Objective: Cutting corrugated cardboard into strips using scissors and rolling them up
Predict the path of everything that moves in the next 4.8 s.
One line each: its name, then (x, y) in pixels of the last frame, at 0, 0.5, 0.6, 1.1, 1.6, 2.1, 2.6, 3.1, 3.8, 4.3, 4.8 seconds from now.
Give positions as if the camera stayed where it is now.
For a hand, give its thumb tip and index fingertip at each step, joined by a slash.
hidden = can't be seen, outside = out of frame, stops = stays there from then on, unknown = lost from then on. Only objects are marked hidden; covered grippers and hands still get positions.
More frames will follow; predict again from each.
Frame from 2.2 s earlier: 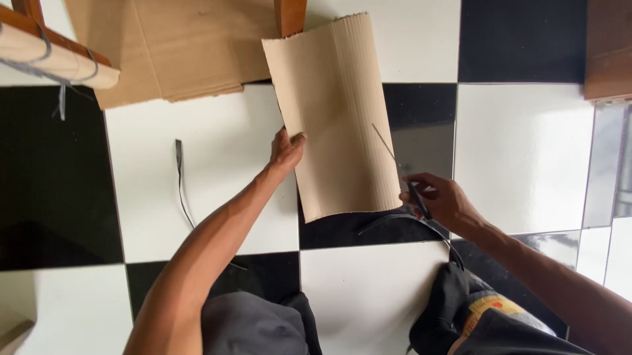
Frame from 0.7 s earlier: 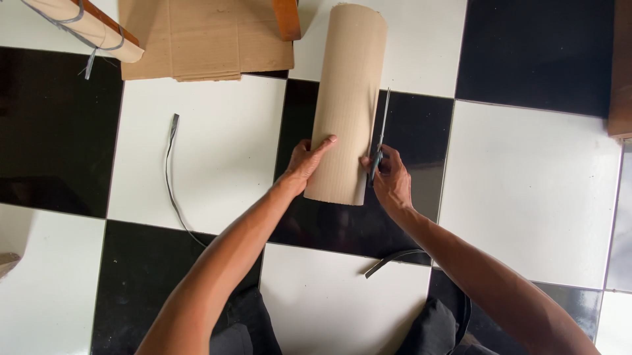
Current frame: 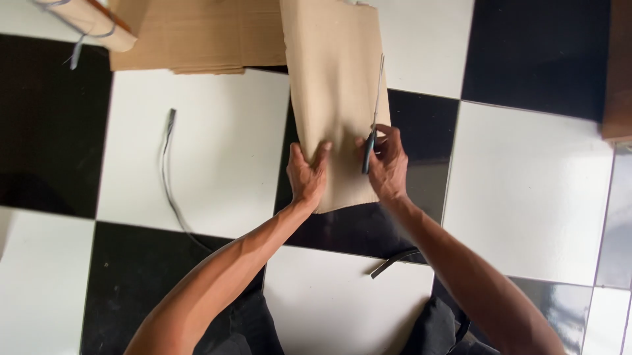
scissors with green handles: (373, 130) (340, 223) (343, 255) (342, 250) (340, 237) (343, 237) (343, 235) (342, 235) (340, 235) (341, 234) (341, 229)
corrugated cardboard sheet: (338, 104) (330, 120) stops
left hand: (331, 143)/(314, 149) (305, 156)/(293, 163) (298, 154)/(288, 160) (292, 154)/(284, 159) (292, 154)/(284, 160) (286, 153)/(285, 159) stops
right hand: (356, 140)/(373, 128) (330, 243)/(329, 224) (332, 272)/(330, 259) (329, 263)/(330, 257) (330, 249)/(332, 243) (333, 249)/(333, 242) (333, 249)/(333, 241) (332, 248)/(332, 242) (330, 248)/(329, 241) (331, 247)/(331, 241) (331, 242)/(332, 236)

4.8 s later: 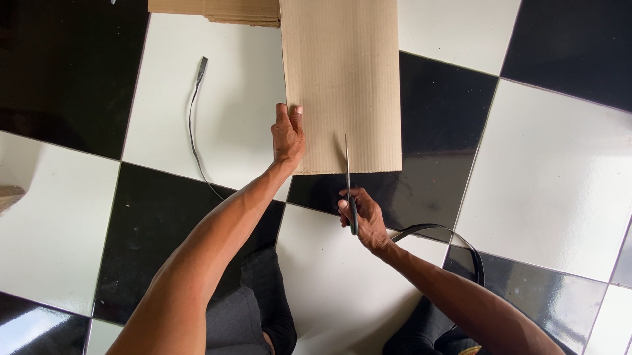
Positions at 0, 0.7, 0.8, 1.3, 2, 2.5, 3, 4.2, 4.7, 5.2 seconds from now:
scissors with green handles: (350, 188) (350, 175) (350, 173) (352, 166) (350, 159) (346, 154) (346, 151) (354, 180) (353, 138) (349, 123)
right hand: (340, 200)/(341, 197) (340, 187)/(342, 182) (338, 185)/(340, 180) (339, 179)/(344, 179) (337, 169)/(340, 185) (335, 164)/(337, 182) (334, 159)/(335, 179) (352, 191)/(344, 200) (347, 140)/(342, 156) (341, 126)/(339, 139)

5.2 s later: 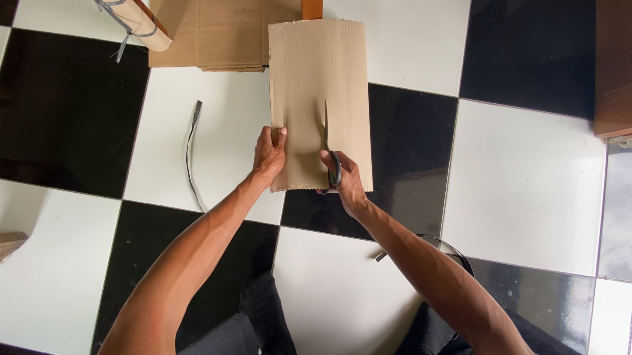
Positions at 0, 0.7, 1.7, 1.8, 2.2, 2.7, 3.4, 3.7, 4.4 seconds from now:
scissors with green handles: (329, 148) (325, 145) (326, 125) (325, 126) (326, 121) (325, 109) (324, 95) (323, 84) (319, 75)
right hand: (322, 151)/(322, 163) (315, 151)/(318, 159) (312, 132)/(318, 140) (312, 134)/(317, 141) (311, 129)/(317, 137) (310, 115)/(316, 125) (309, 99)/(316, 108) (310, 87)/(316, 98) (306, 80)/(313, 90)

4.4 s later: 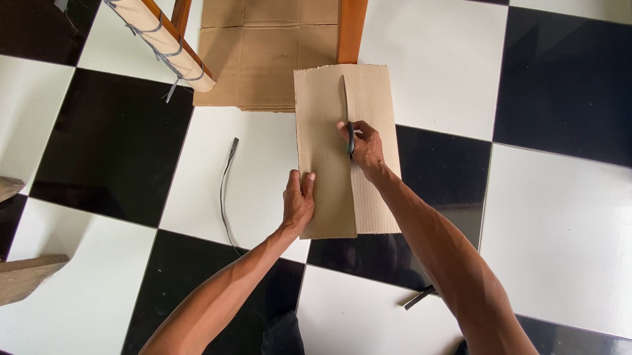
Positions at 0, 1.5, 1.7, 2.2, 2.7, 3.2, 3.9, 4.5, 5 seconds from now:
scissors with green handles: (349, 119) (349, 109) (347, 109) (345, 107) (347, 96) (349, 98) (452, 152) (467, 193) (469, 188)
corrugated cardboard sheet: (348, 150) (376, 162) (376, 162) (376, 162) (376, 162) (376, 162) (376, 162) (376, 168) (368, 167)
narrow corrugated cardboard strip: hidden (324, 169) (323, 169) (325, 171) (328, 172) (329, 174) (282, 170) stops
left hand: (313, 175)/(308, 183) (319, 192)/(315, 204) (320, 192)/(316, 204) (318, 193)/(317, 206) (323, 195)/(320, 207) (321, 197)/(321, 209) (320, 186)/(310, 168) (367, 181)/(342, 169) (363, 183)/(342, 173)
right hand: (336, 124)/(342, 133) (339, 109)/(345, 118) (335, 113)/(344, 120) (333, 111)/(341, 118) (336, 99)/(343, 115) (339, 103)/(346, 115) (446, 169)/(455, 157) (453, 210)/(471, 200) (463, 207)/(477, 195)

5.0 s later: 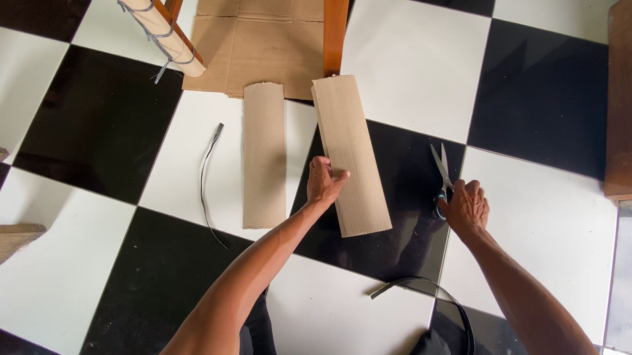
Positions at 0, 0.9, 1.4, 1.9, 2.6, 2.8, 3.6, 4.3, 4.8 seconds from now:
corrugated cardboard sheet: (351, 155) (356, 150) (353, 150) (347, 152) (351, 146) (357, 150) (382, 141) (369, 137) (366, 142)
narrow corrugated cardboard strip: (265, 155) (265, 155) (265, 155) (269, 149) (327, 151) (328, 154) (348, 143) (311, 144) (312, 156)
left hand: (347, 172)/(328, 162) (343, 176)/(330, 169) (300, 168)/(279, 153) (280, 175)/(240, 158) (338, 164)/(328, 174) (334, 171)/(323, 178) (354, 162)/(345, 164) (321, 164)/(312, 163) (327, 172)/(294, 154)
right hand: (442, 202)/(456, 192) (361, 192)/(380, 186) (358, 192)/(378, 186) (353, 199)/(377, 176) (362, 186)/(371, 174) (377, 177)/(367, 181) (383, 173)/(390, 177) (402, 171)/(431, 154) (335, 214)/(345, 191)

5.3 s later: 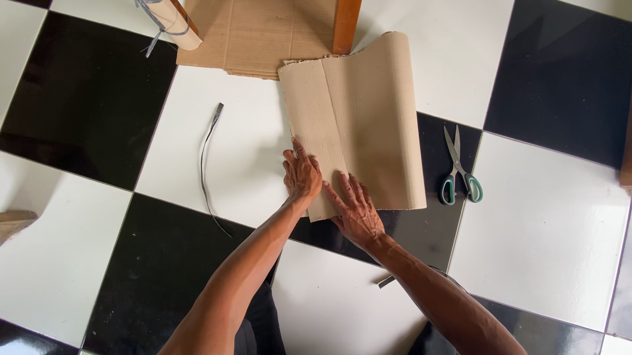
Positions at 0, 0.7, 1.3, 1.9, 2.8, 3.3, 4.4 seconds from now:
corrugated cardboard sheet: (367, 130) (367, 128) (370, 128) (368, 127) (369, 125) (364, 124) (356, 119)
narrow corrugated cardboard strip: (315, 139) (314, 135) (316, 135) (315, 134) (316, 132) (314, 130) (307, 121)
left hand: (314, 157)/(293, 139) (316, 161)/(295, 137) (316, 163)/(296, 137) (313, 165)/(295, 138) (317, 176)/(301, 173) (313, 176)/(308, 179) (304, 166)/(299, 166)
right hand: (334, 218)/(325, 183) (316, 218)/(319, 185) (315, 216)/(320, 186) (316, 217)/(319, 186) (317, 215)/(319, 183) (463, 169)/(475, 158) (440, 187)/(461, 187)

